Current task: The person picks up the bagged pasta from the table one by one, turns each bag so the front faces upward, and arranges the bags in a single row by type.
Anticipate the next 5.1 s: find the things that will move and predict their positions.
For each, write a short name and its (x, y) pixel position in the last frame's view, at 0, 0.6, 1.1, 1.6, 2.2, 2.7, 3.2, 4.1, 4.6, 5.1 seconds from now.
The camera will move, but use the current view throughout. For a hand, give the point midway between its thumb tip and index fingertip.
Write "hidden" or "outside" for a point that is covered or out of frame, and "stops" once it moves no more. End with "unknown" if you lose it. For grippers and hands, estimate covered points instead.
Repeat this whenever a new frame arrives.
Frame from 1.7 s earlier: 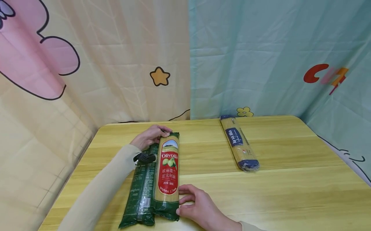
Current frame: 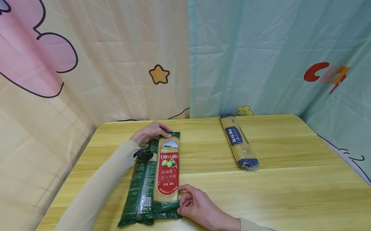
green Olivoila spaghetti bag: (168, 171) (168, 170) (168, 170) (168, 170) (179, 162) (189, 154) (201, 146) (208, 145) stops
left hand: (170, 134) (169, 134) (169, 134) (169, 132) (177, 125) (186, 121) (193, 116) (197, 116) stops
right hand: (173, 203) (178, 204) (176, 204) (176, 204) (187, 193) (199, 184) (214, 171) (219, 166) (216, 165) (213, 164)

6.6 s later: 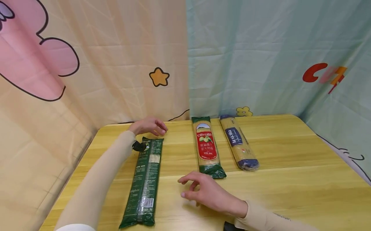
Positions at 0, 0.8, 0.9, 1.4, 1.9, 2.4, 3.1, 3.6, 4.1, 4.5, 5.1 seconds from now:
left hand: (164, 132) (159, 142) (159, 142) (158, 142) (157, 142) (155, 143) (155, 140) (160, 139) stops
right hand: (177, 190) (150, 220) (150, 222) (148, 222) (149, 219) (148, 218) (148, 217) (148, 216) (149, 216) (150, 210) (149, 208)

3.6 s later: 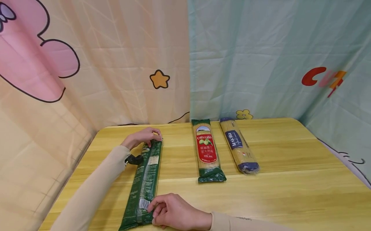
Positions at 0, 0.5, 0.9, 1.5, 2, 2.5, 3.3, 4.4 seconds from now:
left hand: (160, 141) (162, 145) (161, 144) (160, 143) (160, 143) (157, 142) (158, 138) (152, 140)
right hand: (147, 220) (148, 219) (150, 214) (149, 211) (150, 210) (150, 207) (149, 205) (149, 204)

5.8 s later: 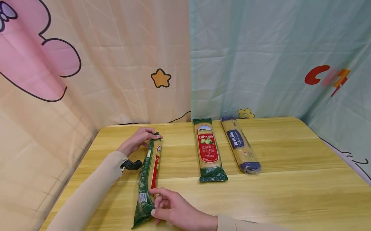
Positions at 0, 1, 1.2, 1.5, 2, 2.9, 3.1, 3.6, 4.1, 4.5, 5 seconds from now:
right hand: (146, 204) (145, 205) (143, 206) (141, 207) (142, 207) (150, 204) (151, 206) (150, 210) (149, 210) stops

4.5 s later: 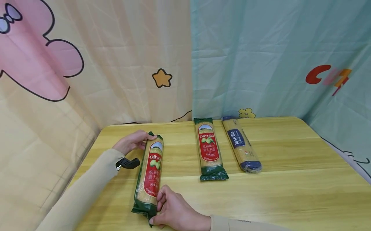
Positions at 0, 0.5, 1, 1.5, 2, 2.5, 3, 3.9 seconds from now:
green Olivoila spaghetti bag: (150, 174) (149, 175) (149, 176) (149, 176) (148, 177) (147, 178) (149, 177) (169, 153)
left hand: (154, 140) (153, 142) (150, 144) (150, 144) (150, 144) (147, 144) (149, 143) (161, 127)
right hand: (151, 213) (150, 211) (149, 211) (149, 211) (149, 213) (155, 210) (154, 212) (175, 178)

